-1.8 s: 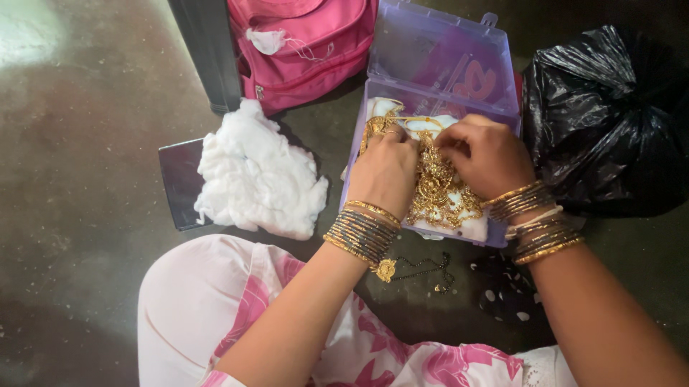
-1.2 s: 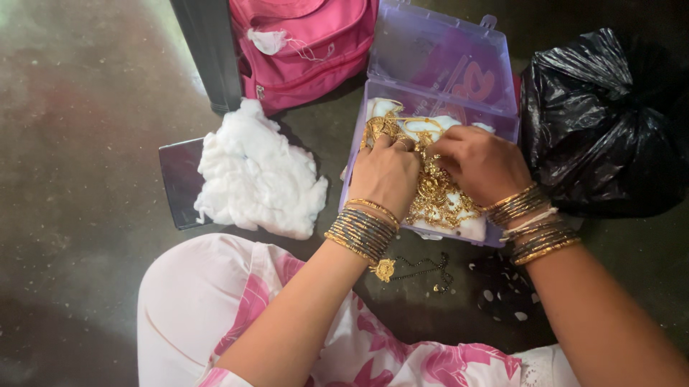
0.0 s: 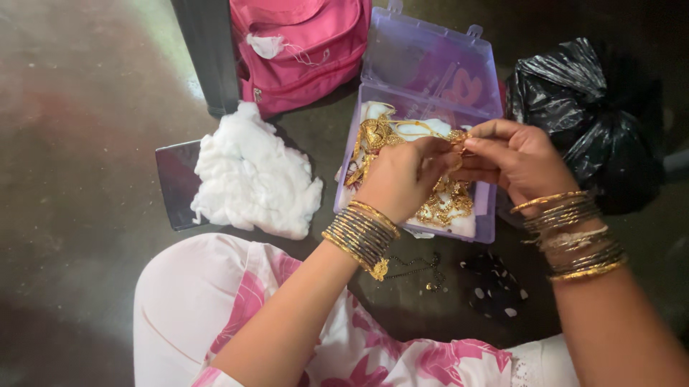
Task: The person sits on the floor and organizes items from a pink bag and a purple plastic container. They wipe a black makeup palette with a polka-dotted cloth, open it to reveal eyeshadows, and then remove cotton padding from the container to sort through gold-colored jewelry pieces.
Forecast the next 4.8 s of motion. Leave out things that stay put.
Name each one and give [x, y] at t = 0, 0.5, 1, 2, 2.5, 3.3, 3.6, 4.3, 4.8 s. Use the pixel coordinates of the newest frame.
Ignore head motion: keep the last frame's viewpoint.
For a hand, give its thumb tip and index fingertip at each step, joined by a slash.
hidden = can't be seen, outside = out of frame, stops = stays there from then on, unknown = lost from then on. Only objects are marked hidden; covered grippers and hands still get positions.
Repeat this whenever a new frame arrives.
gold chain ornament with round pendant: [456, 144] [451, 148] [456, 164] [447, 186] [437, 190] [438, 192] [437, 193] [442, 188] [443, 180]
left hand: [445, 161]/[444, 148] [438, 161]/[436, 158] [433, 171]/[432, 166] [406, 197]/[409, 192] [395, 193]/[397, 195] [403, 196]/[392, 197] [401, 198]/[383, 197] [385, 154]/[391, 158] [383, 166]/[389, 167]
right hand: [473, 142]/[469, 139] [473, 146]/[467, 143] [490, 153]/[491, 144] [480, 179]/[476, 168] [468, 188]/[463, 177] [471, 196]/[471, 188] [470, 195]/[468, 188] [478, 181]/[472, 178] [475, 166]/[474, 163]

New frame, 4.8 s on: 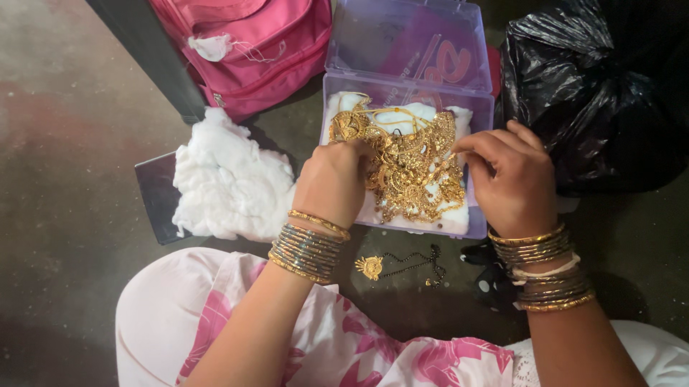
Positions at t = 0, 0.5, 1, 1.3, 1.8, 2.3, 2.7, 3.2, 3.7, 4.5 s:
gold chain ornament with round pendant: [428, 170] [431, 163] [428, 164] [442, 175] [474, 206] [479, 220] [479, 217] [483, 205] [488, 205] [489, 193]
left hand: [361, 160]/[369, 160] [365, 165]/[374, 164] [376, 167]/[382, 152] [444, 199]/[446, 168] [459, 222]/[481, 211] [450, 247]/[484, 218] [449, 243]/[475, 222] [426, 250]/[484, 196] [400, 244]/[480, 194] [435, 229]/[476, 185]
right hand: [464, 151]/[461, 147] [468, 144]/[460, 137] [460, 145]/[454, 138] [460, 160]/[462, 145] [532, 184]/[557, 161] [560, 173]/[581, 154] [566, 167]/[587, 151] [576, 160]/[597, 143] [582, 159]/[601, 140] [586, 159]/[607, 145]

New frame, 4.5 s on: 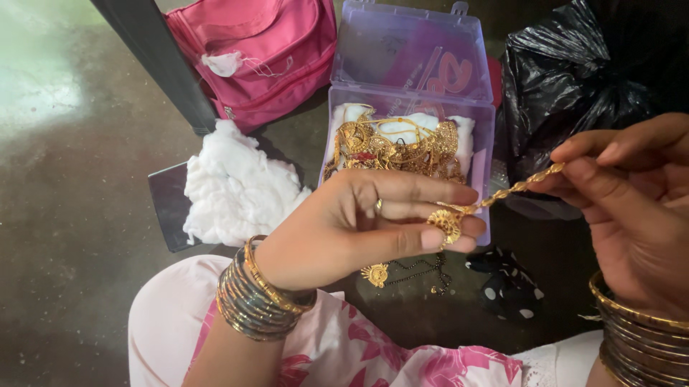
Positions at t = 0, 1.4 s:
gold chain ornament with round pendant: [488, 201] [431, 164]
left hand: [432, 239]/[473, 195] [401, 179]/[403, 166]
right hand: [587, 165]/[607, 152] [493, 147]/[502, 143]

